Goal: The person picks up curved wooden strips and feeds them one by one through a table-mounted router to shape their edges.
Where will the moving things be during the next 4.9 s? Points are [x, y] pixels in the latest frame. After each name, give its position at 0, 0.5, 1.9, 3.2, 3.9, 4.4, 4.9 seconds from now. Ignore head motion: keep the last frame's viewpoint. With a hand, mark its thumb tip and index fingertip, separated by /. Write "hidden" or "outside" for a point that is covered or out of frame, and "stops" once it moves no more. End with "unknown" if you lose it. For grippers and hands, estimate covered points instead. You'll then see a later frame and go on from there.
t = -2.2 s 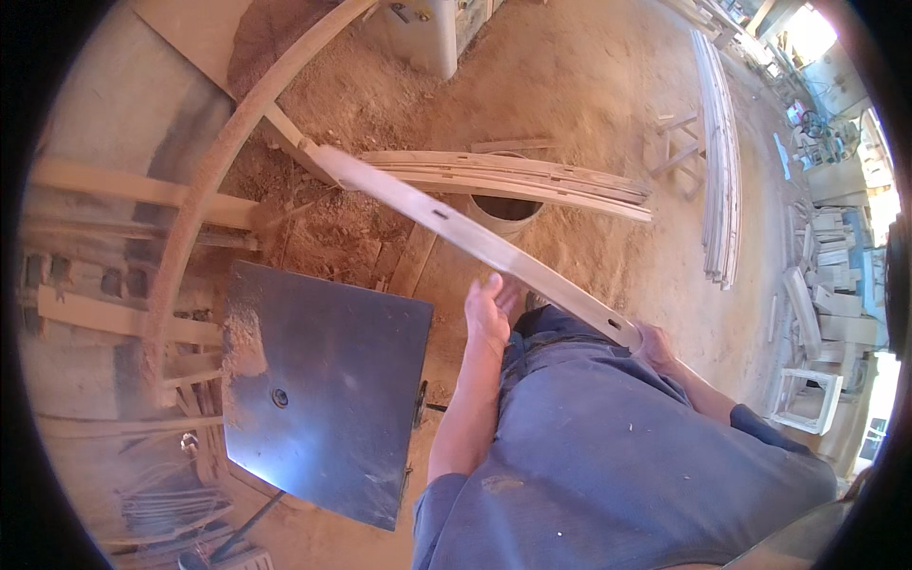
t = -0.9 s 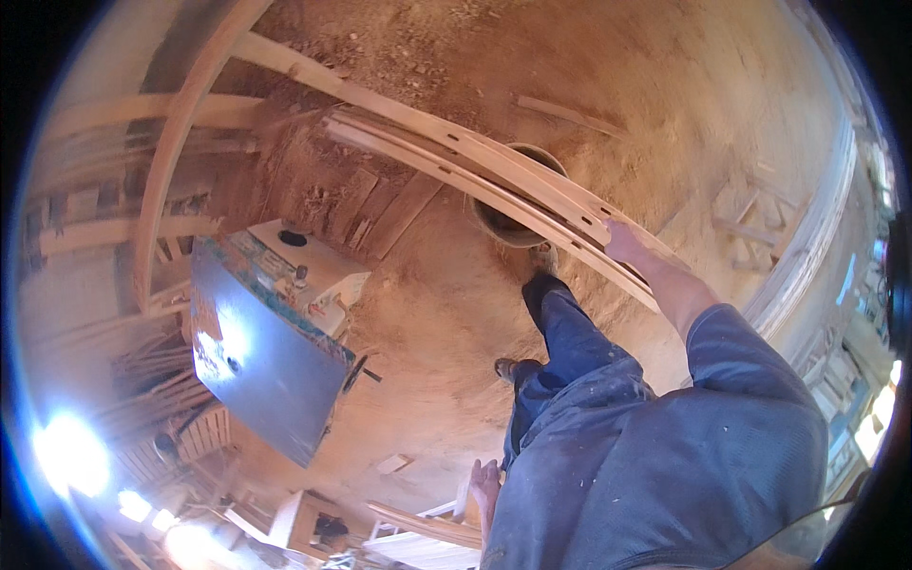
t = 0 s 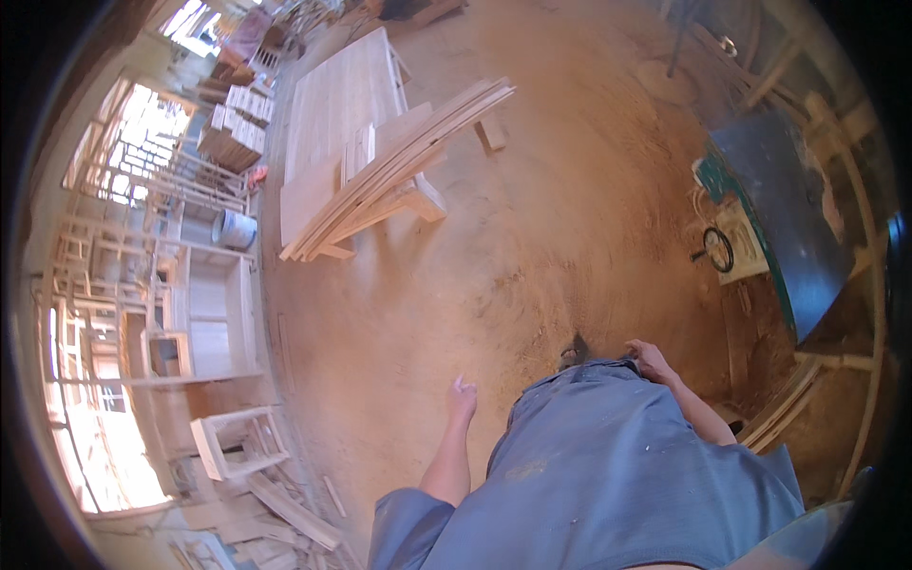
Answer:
curved wooden strip with slots: [382, 160] [382, 160] [417, 135] [748, 153] [751, 326] [763, 312] [798, 264]
left hand: [473, 385]/[462, 376] [476, 372]/[464, 364] [394, 159]/[397, 145] [740, 156]/[727, 123] [767, 278]/[762, 282] [772, 193]/[765, 187] [773, 132]/[765, 118]
right hand: [628, 359]/[629, 342] [646, 336]/[649, 333] [444, 214]/[459, 212] [627, 269]/[664, 284] [689, 416]/[706, 413] [738, 440]/[742, 433] [770, 423]/[776, 408]

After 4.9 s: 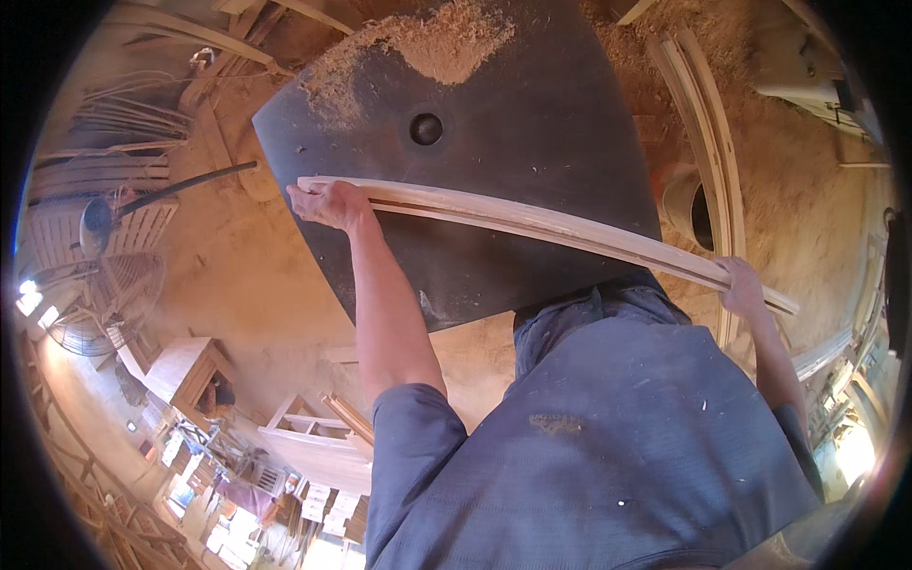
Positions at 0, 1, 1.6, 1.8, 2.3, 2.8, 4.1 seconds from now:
curved wooden strip with slots: [556, 228] [631, 248] [615, 245] [621, 247] [629, 234] [603, 206] [573, 184]
left hand: [310, 182]/[289, 188] [429, 176]/[386, 168] [417, 158]/[376, 150] [406, 151]/[368, 150] [377, 143]/[335, 151] [342, 148]/[314, 147] [313, 134]/[293, 145]
right hand: [727, 289]/[718, 262] [749, 319]/[744, 302] [741, 334]/[734, 313] [740, 334]/[734, 309] [746, 310]/[739, 287] [747, 287]/[737, 258] [741, 261]/[728, 232]

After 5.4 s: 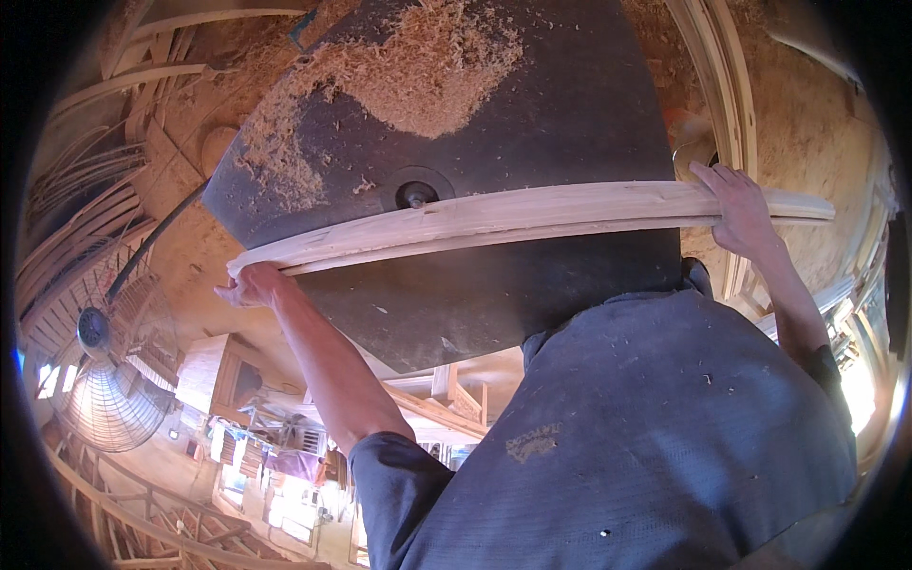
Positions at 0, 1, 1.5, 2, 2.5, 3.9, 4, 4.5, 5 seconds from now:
curved wooden strip with slots: [534, 212] [523, 213] [499, 214] [481, 221] [500, 211] [465, 213] [463, 212] [456, 216] [444, 224]
left hand: [234, 267]/[217, 289] [331, 235]/[286, 269] [330, 227]/[285, 262] [329, 224]/[278, 254] [305, 241]/[267, 278] [293, 333]/[287, 355] [296, 329]/[289, 357] [296, 336]/[305, 328] [318, 327]/[326, 327]
right hand: [727, 218]/[698, 167] [711, 211]/[702, 180] [706, 208]/[702, 180] [704, 221]/[703, 193] [685, 199]/[673, 172] [529, 194]/[492, 173] [581, 161]/[552, 118] [582, 146]/[550, 105] [563, 150]/[522, 113]

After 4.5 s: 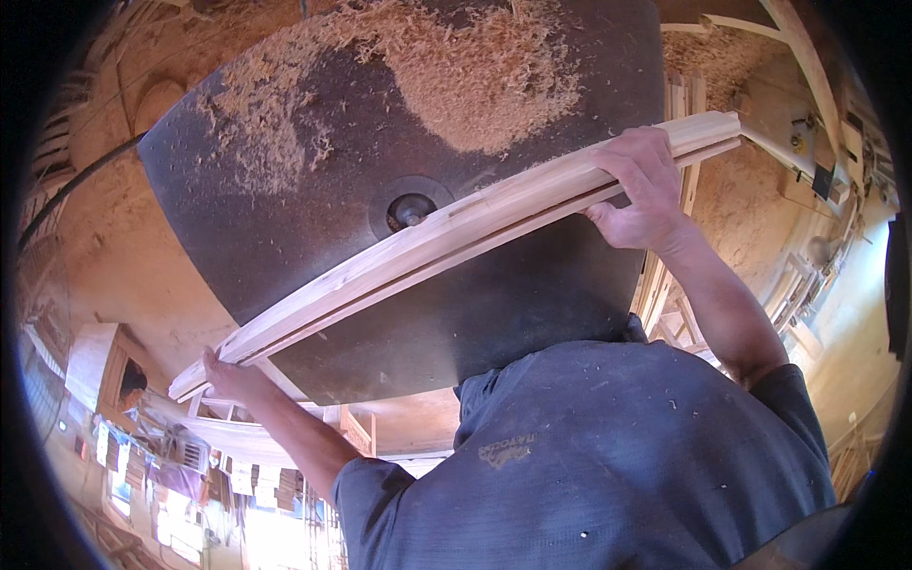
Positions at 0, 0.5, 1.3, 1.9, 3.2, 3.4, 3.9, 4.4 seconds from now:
curved wooden strip with slots: [435, 244] [422, 250] [410, 266] [403, 262] [377, 333] [378, 356] [382, 459] outside
left hand: [203, 350]/[213, 342] [232, 344]/[239, 345] [238, 360]/[240, 354] [227, 352]/[234, 357] [330, 423]/[332, 419] [345, 427]/[347, 424] [326, 553]/[325, 551] outside
right hand: [593, 202]/[596, 159] [577, 201]/[573, 158] [619, 141]/[629, 131] [623, 112]/[624, 115] [378, 273]/[332, 249] [370, 317]/[324, 303] [452, 361]/[422, 364] [701, 537]/[740, 540]

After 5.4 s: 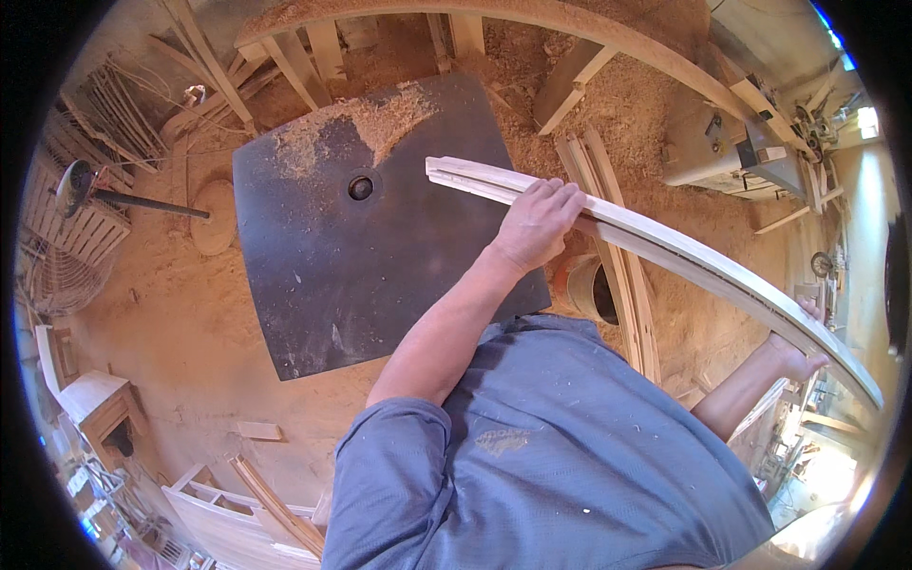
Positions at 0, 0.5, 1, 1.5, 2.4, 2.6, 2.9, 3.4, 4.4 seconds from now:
curved wooden strip with slots: [681, 254] [567, 282] [502, 266] [512, 255] [524, 254] [517, 244] [497, 237] [442, 233] [453, 228]
left hand: [561, 221]/[578, 198] [400, 253]/[382, 230] [326, 200]/[314, 196] [313, 203]/[288, 201] [321, 211]/[296, 211] [301, 213]/[271, 212] [259, 204]/[247, 210] [190, 239]/[197, 232] [313, 210]/[268, 220]
right hand: [821, 367]/[821, 318] [727, 316]/[720, 312] [665, 309]/[655, 309] [653, 292]/[648, 292] [662, 288]/[657, 288] [682, 278]/[676, 280] [706, 264]/[702, 265] [677, 248]/[677, 248] [684, 225]/[681, 225]

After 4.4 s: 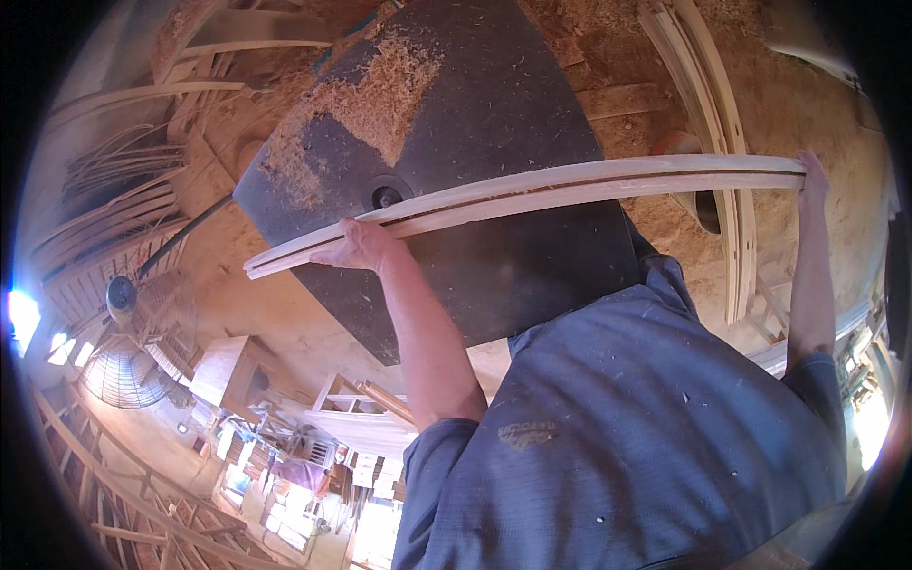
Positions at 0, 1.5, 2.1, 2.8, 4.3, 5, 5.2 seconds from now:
curved wooden strip with slots: [520, 192] [422, 212] [413, 235] [428, 290] [640, 299] [705, 201] [703, 191]
left hand: [348, 222]/[308, 250] [308, 322]/[302, 317] [320, 351]/[322, 354] [398, 407]/[408, 396] [538, 298]/[539, 256] [586, 322]/[567, 303] [595, 323]/[587, 302]
right hand: [806, 152]/[802, 146] [654, 22]/[663, 3] [529, 20]/outside [377, 138]/[379, 85] [692, 312]/[696, 291] [710, 288]/[720, 274] [712, 273]/[722, 257]

